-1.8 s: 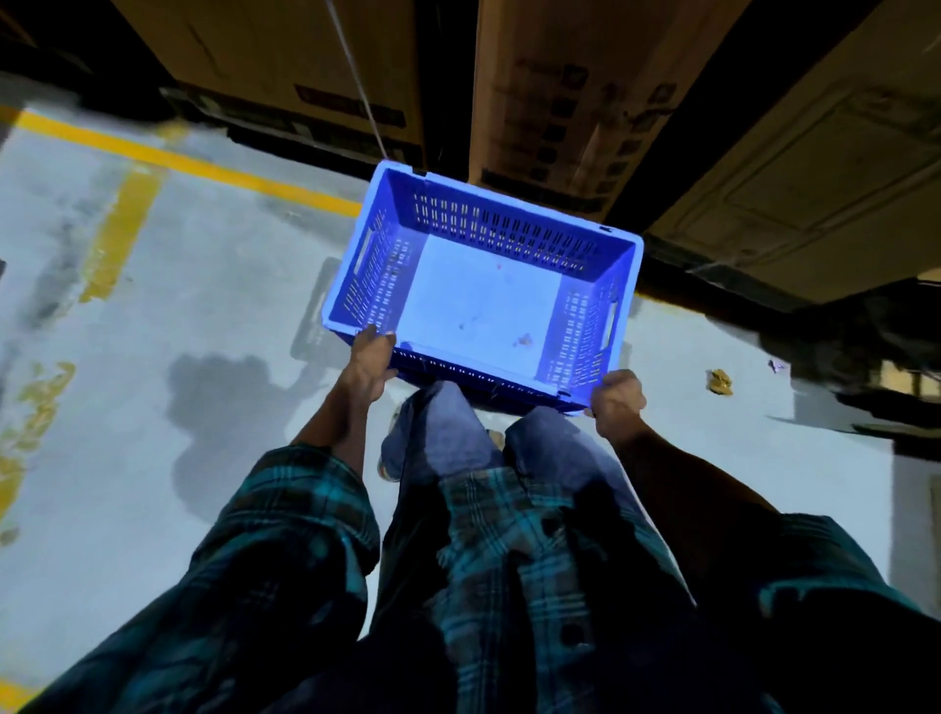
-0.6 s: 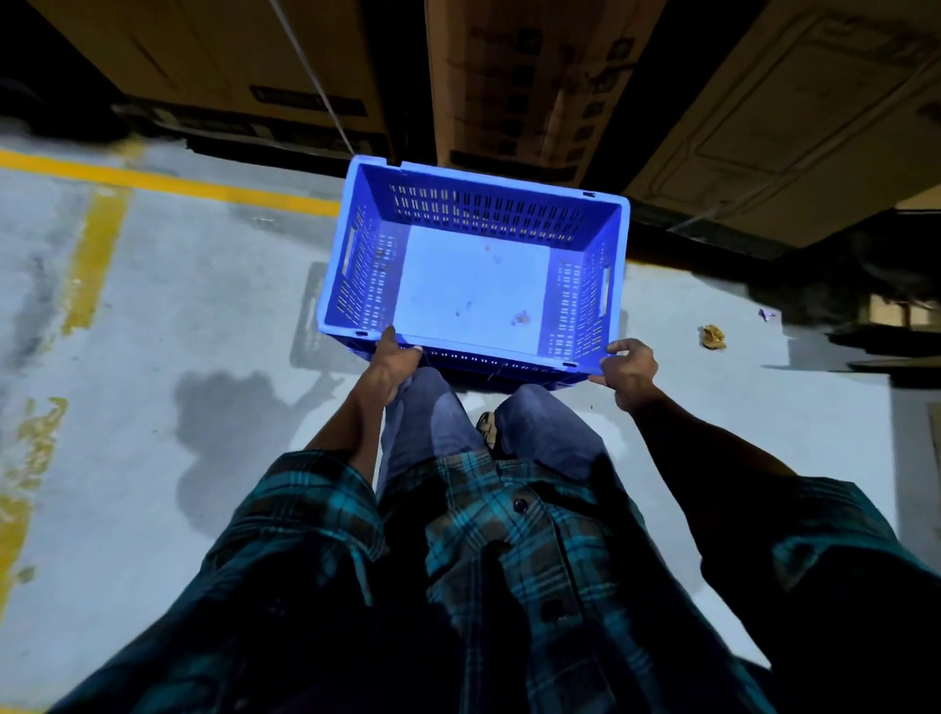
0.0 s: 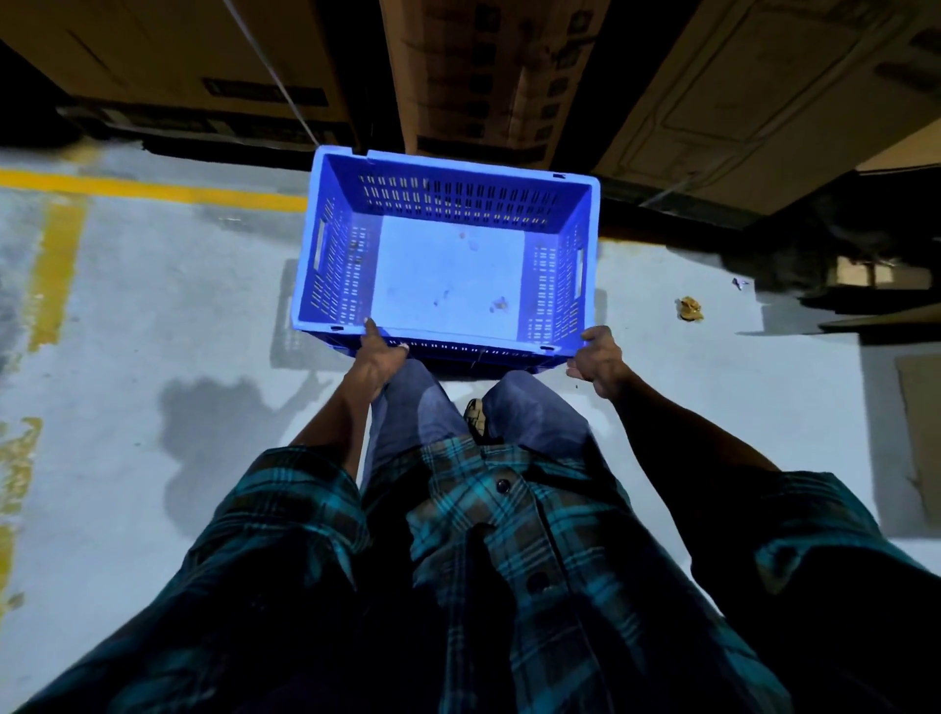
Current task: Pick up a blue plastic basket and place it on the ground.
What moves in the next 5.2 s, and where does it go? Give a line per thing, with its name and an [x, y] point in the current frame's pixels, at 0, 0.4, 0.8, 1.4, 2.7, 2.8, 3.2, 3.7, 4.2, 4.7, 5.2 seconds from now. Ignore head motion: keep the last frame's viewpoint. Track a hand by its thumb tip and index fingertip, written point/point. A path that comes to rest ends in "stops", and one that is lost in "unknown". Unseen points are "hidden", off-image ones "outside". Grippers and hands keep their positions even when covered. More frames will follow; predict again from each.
blue plastic basket with solid bottom: [447, 262] [449, 266] [477, 342] stops
left hand: [405, 347]/[362, 318] [417, 351]/[398, 338] [310, 446]/[299, 426] outside outside outside outside outside outside outside outside
right hand: [575, 359]/[576, 339] [542, 356]/[543, 340] [434, 360]/[427, 349] [98, 561]/[97, 538] outside outside outside outside outside outside outside

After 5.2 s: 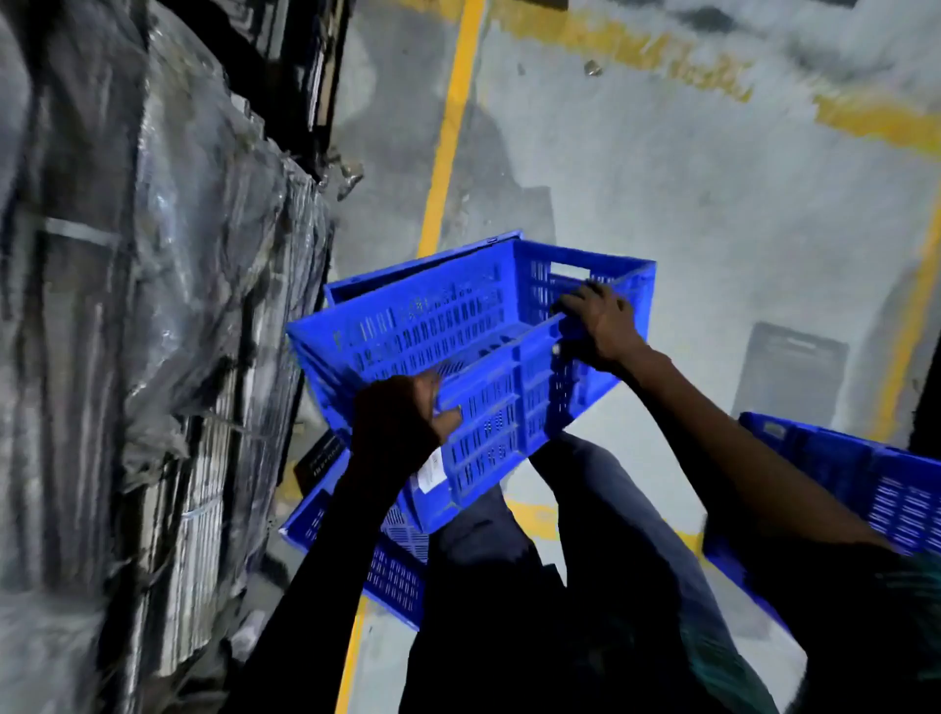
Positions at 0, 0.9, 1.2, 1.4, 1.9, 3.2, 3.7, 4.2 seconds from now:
blue plastic basket with lattice bottom: [470, 368] [891, 437] outside outside outside outside outside outside
left hand: [459, 412]/[426, 408] [859, 437]/[756, 344] outside outside outside outside outside outside
right hand: [552, 355]/[557, 316] [924, 599]/outside outside outside outside outside outside outside

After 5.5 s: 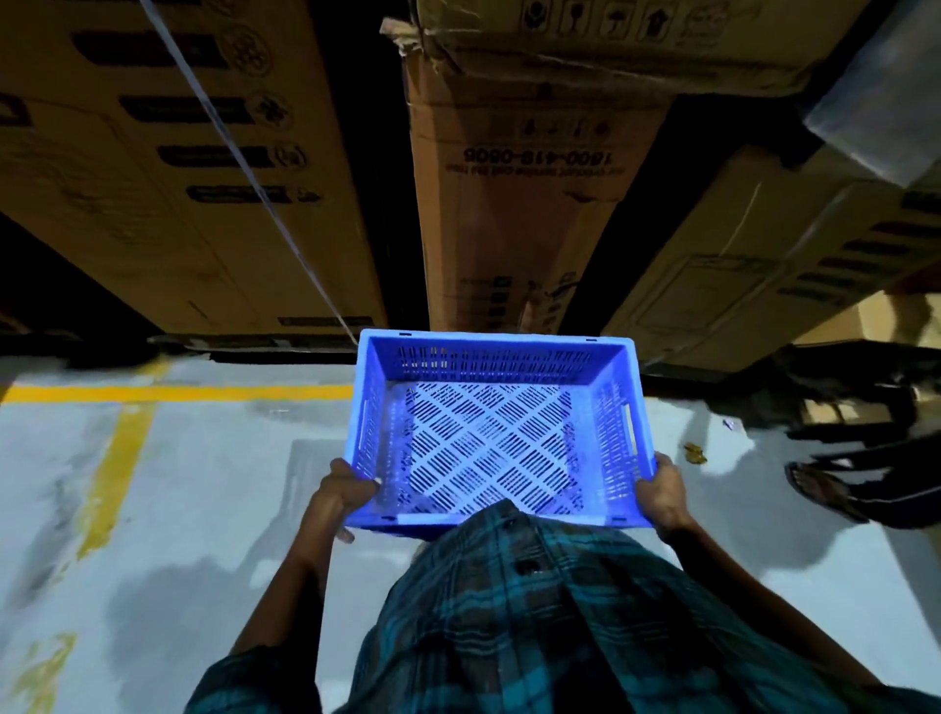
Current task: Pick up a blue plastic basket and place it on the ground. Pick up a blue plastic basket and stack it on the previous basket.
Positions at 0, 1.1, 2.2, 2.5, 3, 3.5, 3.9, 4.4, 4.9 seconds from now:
left hand: [382, 487]/[353, 481] [369, 500]/[360, 498] [513, 606]/[538, 561] outside/[611, 690] outside outside outside outside outside
right hand: [640, 483]/[639, 469] [628, 518]/[661, 488] outside/[680, 709] outside outside outside outside outside outside

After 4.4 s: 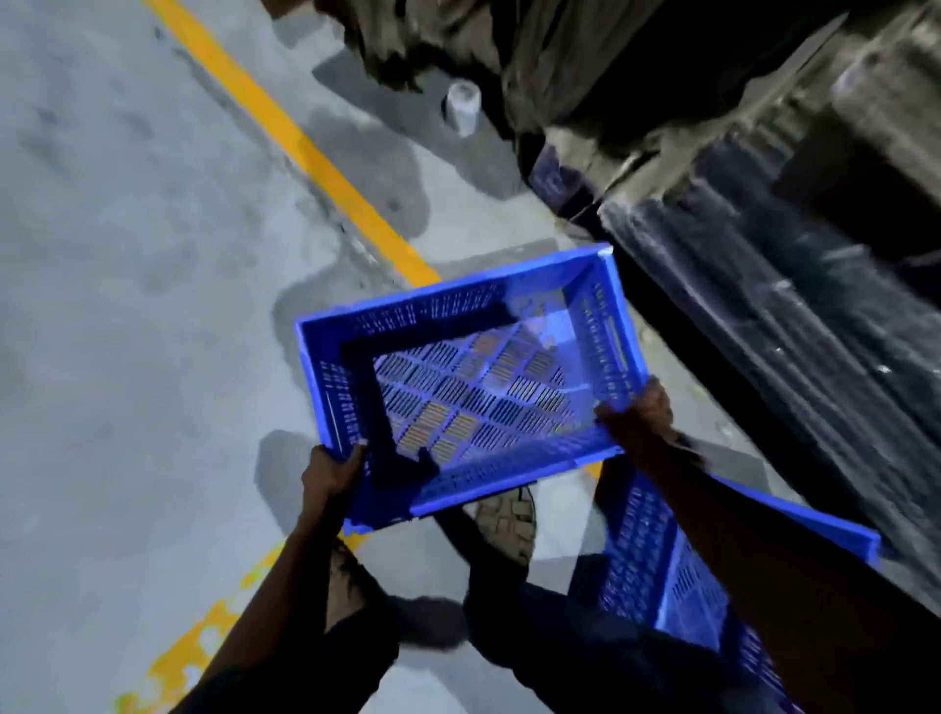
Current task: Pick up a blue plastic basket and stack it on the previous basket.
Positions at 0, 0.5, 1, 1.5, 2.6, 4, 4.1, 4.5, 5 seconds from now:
blue lattice basket with white corner mark: [473, 386] [448, 405] [60, 493] hidden hidden hidden hidden hidden hidden
left hand: [366, 441]/[342, 467] [265, 437]/[260, 495] outside unknown
right hand: [590, 411]/[644, 392] [615, 381]/[659, 393] [601, 418]/[660, 419] unknown

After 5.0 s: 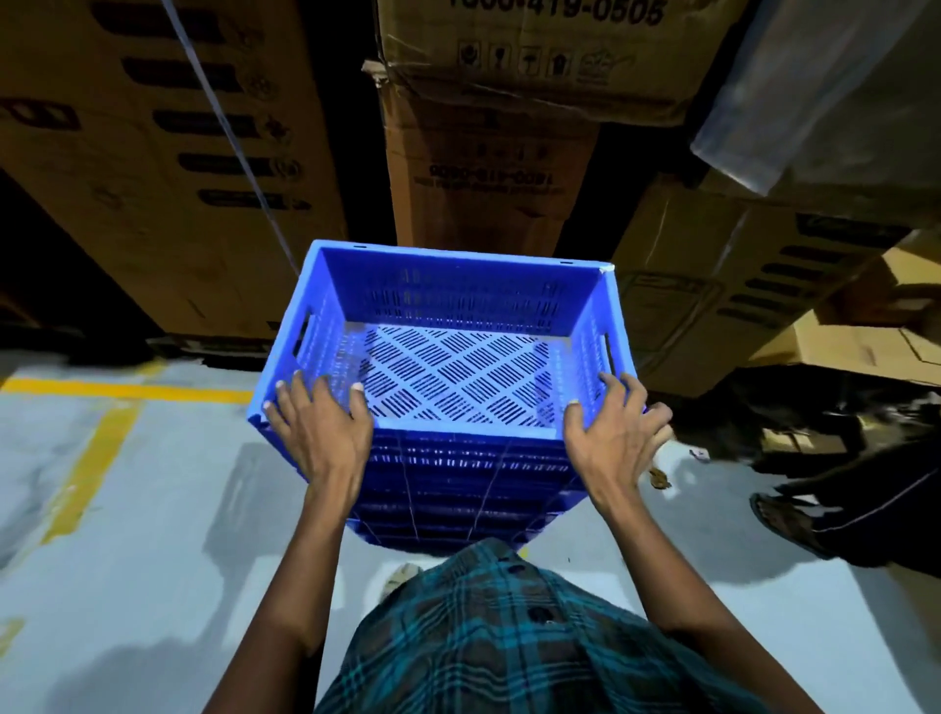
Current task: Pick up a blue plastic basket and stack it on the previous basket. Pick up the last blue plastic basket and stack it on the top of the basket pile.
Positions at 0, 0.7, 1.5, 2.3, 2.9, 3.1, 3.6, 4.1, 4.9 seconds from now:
blue lattice basket with white corner mark: [453, 361] [440, 366] [431, 397] stops
left hand: [354, 389]/[324, 384] [444, 423]/[427, 409] [456, 697]/[502, 676] outside outside outside outside outside outside
right hand: [577, 406]/[606, 383] [536, 458]/[556, 433] outside unknown

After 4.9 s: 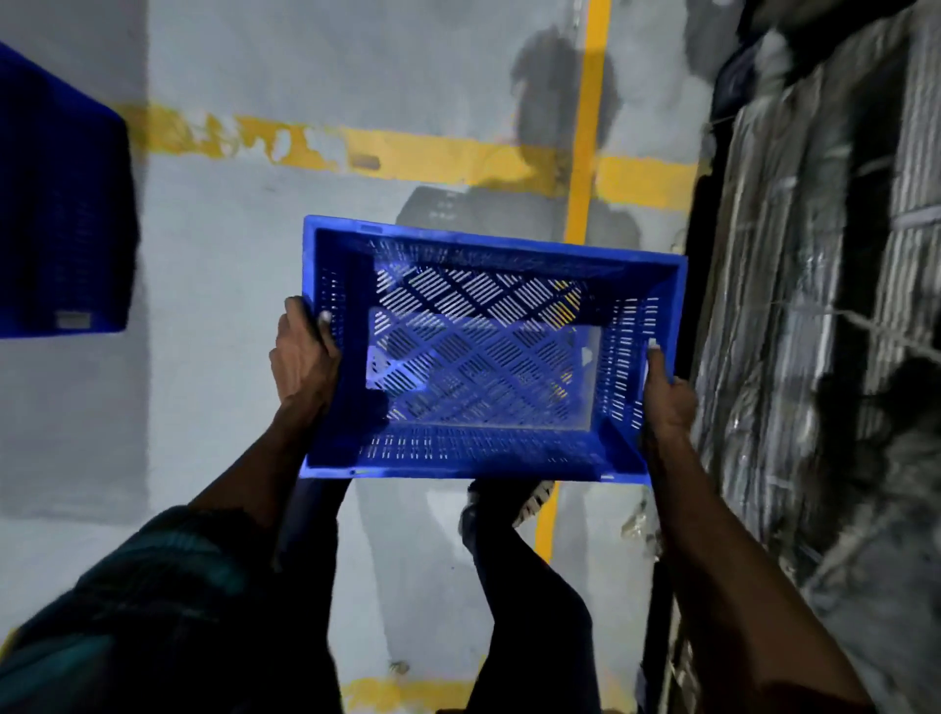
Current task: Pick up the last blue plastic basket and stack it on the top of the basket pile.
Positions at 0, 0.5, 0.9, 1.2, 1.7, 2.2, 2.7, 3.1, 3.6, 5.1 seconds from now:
blue plastic basket with lattice bottom: [488, 353] [174, 154] outside outside hidden hidden hidden hidden hidden hidden
left hand: [321, 315]/[309, 318] outside unknown
right hand: [660, 345]/[650, 384] [550, 55]/[579, 137] outside unknown

